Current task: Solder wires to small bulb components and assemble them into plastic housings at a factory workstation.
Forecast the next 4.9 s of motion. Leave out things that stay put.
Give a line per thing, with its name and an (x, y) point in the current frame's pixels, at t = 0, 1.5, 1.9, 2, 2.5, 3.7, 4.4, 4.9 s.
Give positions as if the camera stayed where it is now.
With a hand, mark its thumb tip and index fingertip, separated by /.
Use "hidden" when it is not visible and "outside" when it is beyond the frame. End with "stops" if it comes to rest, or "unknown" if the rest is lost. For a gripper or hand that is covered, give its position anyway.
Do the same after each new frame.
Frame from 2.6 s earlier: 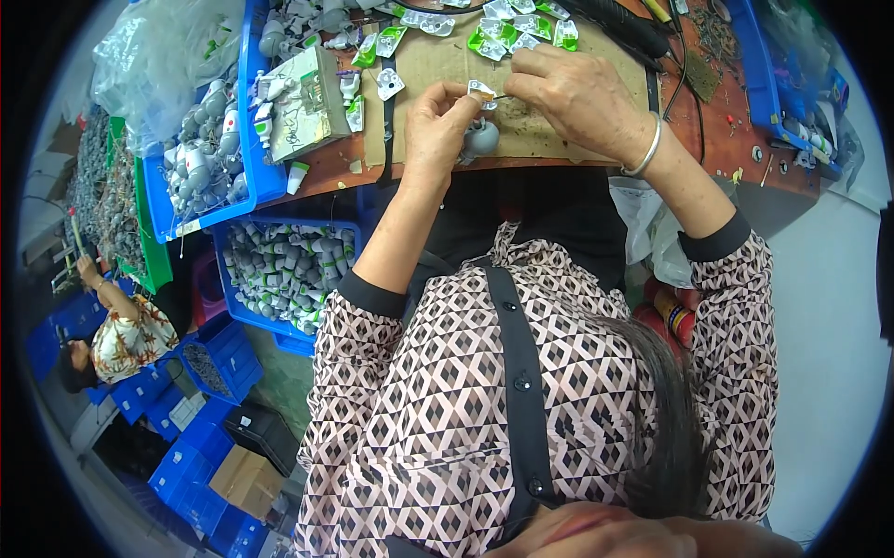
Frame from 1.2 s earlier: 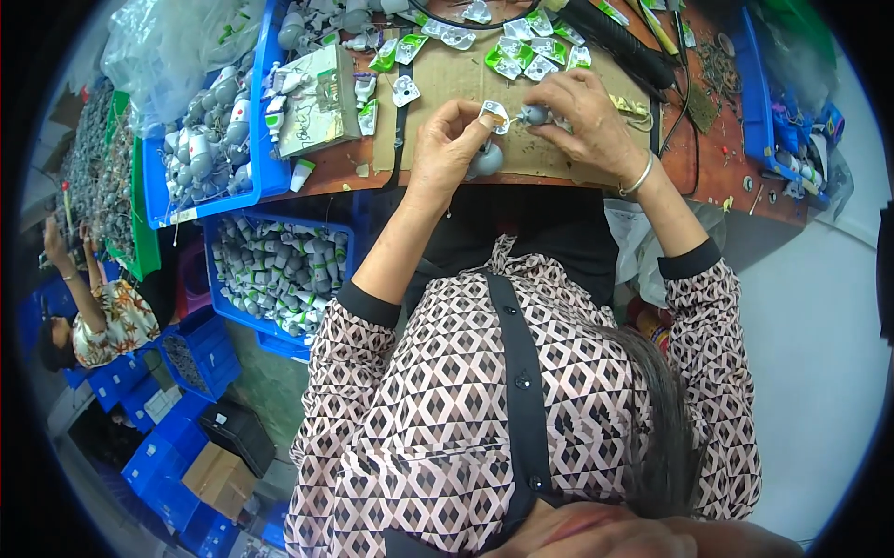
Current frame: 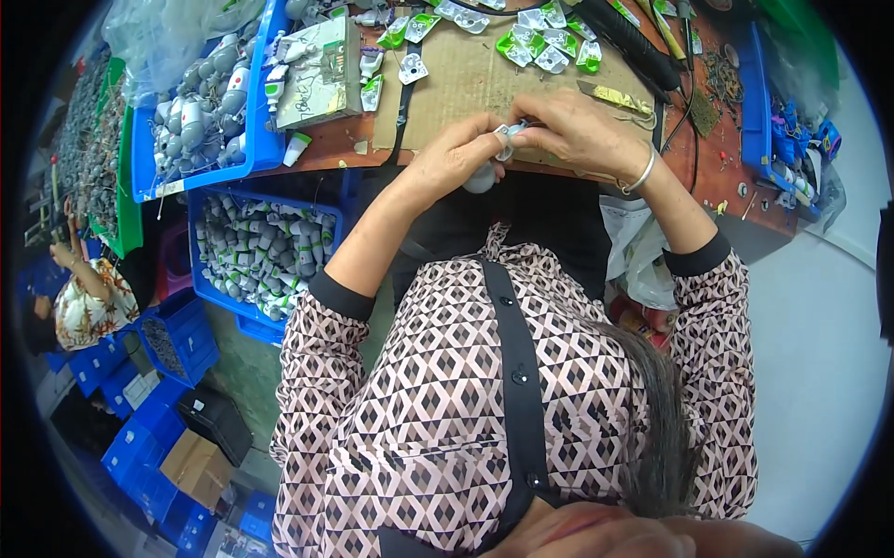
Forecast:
black electric screwdriver: (622, 38) outside outside outside (622, 2) (627, 25) (603, 16) (593, 8)
gray and white bulb assembly with wire: (490, 158) (467, 125) (475, 120) stops
left hand: (508, 132)/(511, 144) (450, 87)/(470, 88) (453, 80)/(476, 82) (450, 77)/(475, 79) (456, 77)/(485, 83) stops
right hand: (514, 137)/(519, 119) outside (731, 42)/outside outside (707, 87)/outside (725, 109)/outside (696, 103)/outside (675, 101)/outside

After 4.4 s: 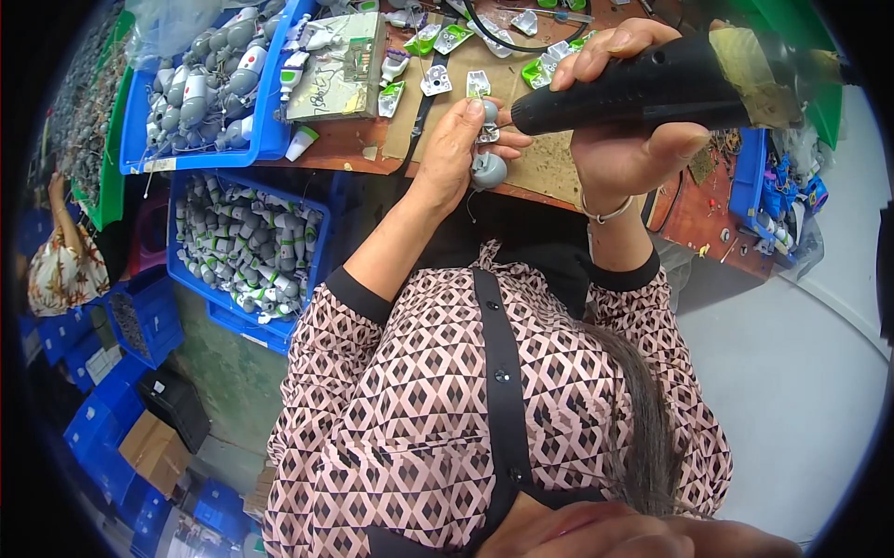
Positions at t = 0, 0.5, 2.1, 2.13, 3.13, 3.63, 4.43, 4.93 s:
black electric screwdriver: (659, 86) (657, 80) (636, 95) (638, 94) (646, 119) (631, 51) (655, 85) (655, 85)
gray and white bulb assembly with wire: (487, 144) (487, 144) (485, 144) (485, 144) (484, 150) (482, 138) (519, 128) (531, 139)
left hand: (474, 95)/(500, 106) (476, 97)/(500, 107) (478, 99)/(496, 105) (478, 99)/(497, 104) (485, 102)/(499, 107) (467, 99)/(488, 102) (487, 104)/(494, 92) (498, 139)/(523, 112)
right hand: (719, 183)/(632, 45) (705, 181)/(613, 39) (619, 172)/(571, 48) (629, 171)/(572, 49) (594, 189)/(526, 92) (605, 26)/outside (509, 160)/(535, 124) (545, 158)/(555, 117)

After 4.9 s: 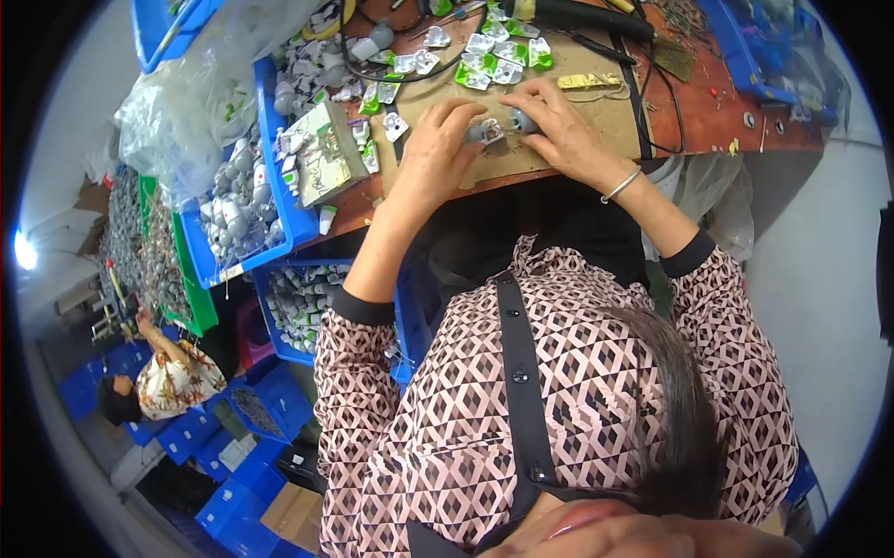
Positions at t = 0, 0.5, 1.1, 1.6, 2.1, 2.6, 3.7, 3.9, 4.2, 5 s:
gray and white bulb assembly with wire: (500, 128) (511, 127) (509, 127) (485, 111) (444, 136) (408, 166) (419, 161) (434, 153) (438, 151) (440, 160)
white plastic housing cover: hidden hidden hidden hidden hidden hidden (448, 50) (501, 119) (504, 113) (453, 151)
left hand: (472, 144)/(476, 111) (484, 150)/(489, 124) (493, 147)/(493, 129) (451, 118)/(443, 91) (463, 152)/(454, 126) (425, 177)/(427, 147) (419, 175)/(431, 137) (435, 164)/(445, 129) (437, 156)/(452, 129) (449, 152)/(470, 141)
right hand: (527, 138)/(509, 99) (530, 146)/(520, 109) (505, 119)/(515, 118) (500, 126)/(493, 113) (469, 144)/(461, 126) (432, 88)/(423, 82) (454, 61)/(439, 45) (507, 130)/(493, 107) (519, 122)/(501, 93) (484, 152)/(456, 135)

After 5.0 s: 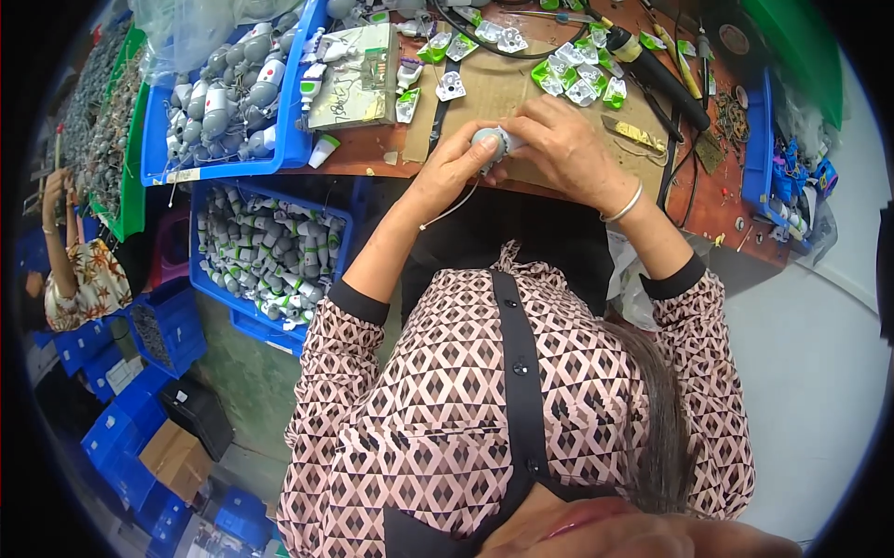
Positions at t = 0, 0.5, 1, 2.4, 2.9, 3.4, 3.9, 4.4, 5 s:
black electric screwdriver: (658, 77) (658, 77) (658, 77) (716, 111) (735, 123) (704, 91) (653, 91) (660, 73) (671, 68)
gray and white bulb assembly with wire: (492, 144) (506, 145) (550, 149) (530, 134) (530, 134) (525, 137) (518, 140) (523, 140) (535, 148)
white plastic housing cover: (508, 141) (516, 140) (553, 149) (538, 134) (538, 134) (533, 138) (529, 146) (532, 145) (540, 145)
left hand: (492, 137)/(507, 135) (505, 161)/(499, 130) (534, 160)/(534, 135) (510, 124)/(523, 150) (513, 121)/(511, 123) (514, 151)/(512, 114) (514, 155)/(516, 119) (508, 157)/(516, 121) (516, 155)/(508, 142)
right hand: (520, 152)/(505, 124) (527, 151)/(526, 123) (572, 147)/(570, 117) (808, 150)/(797, 39) (820, 172)/(772, 35) (726, 125)/(707, 25) (616, 140)/(625, 27) (623, 88)/(589, 28) (654, 61)/(670, 37)

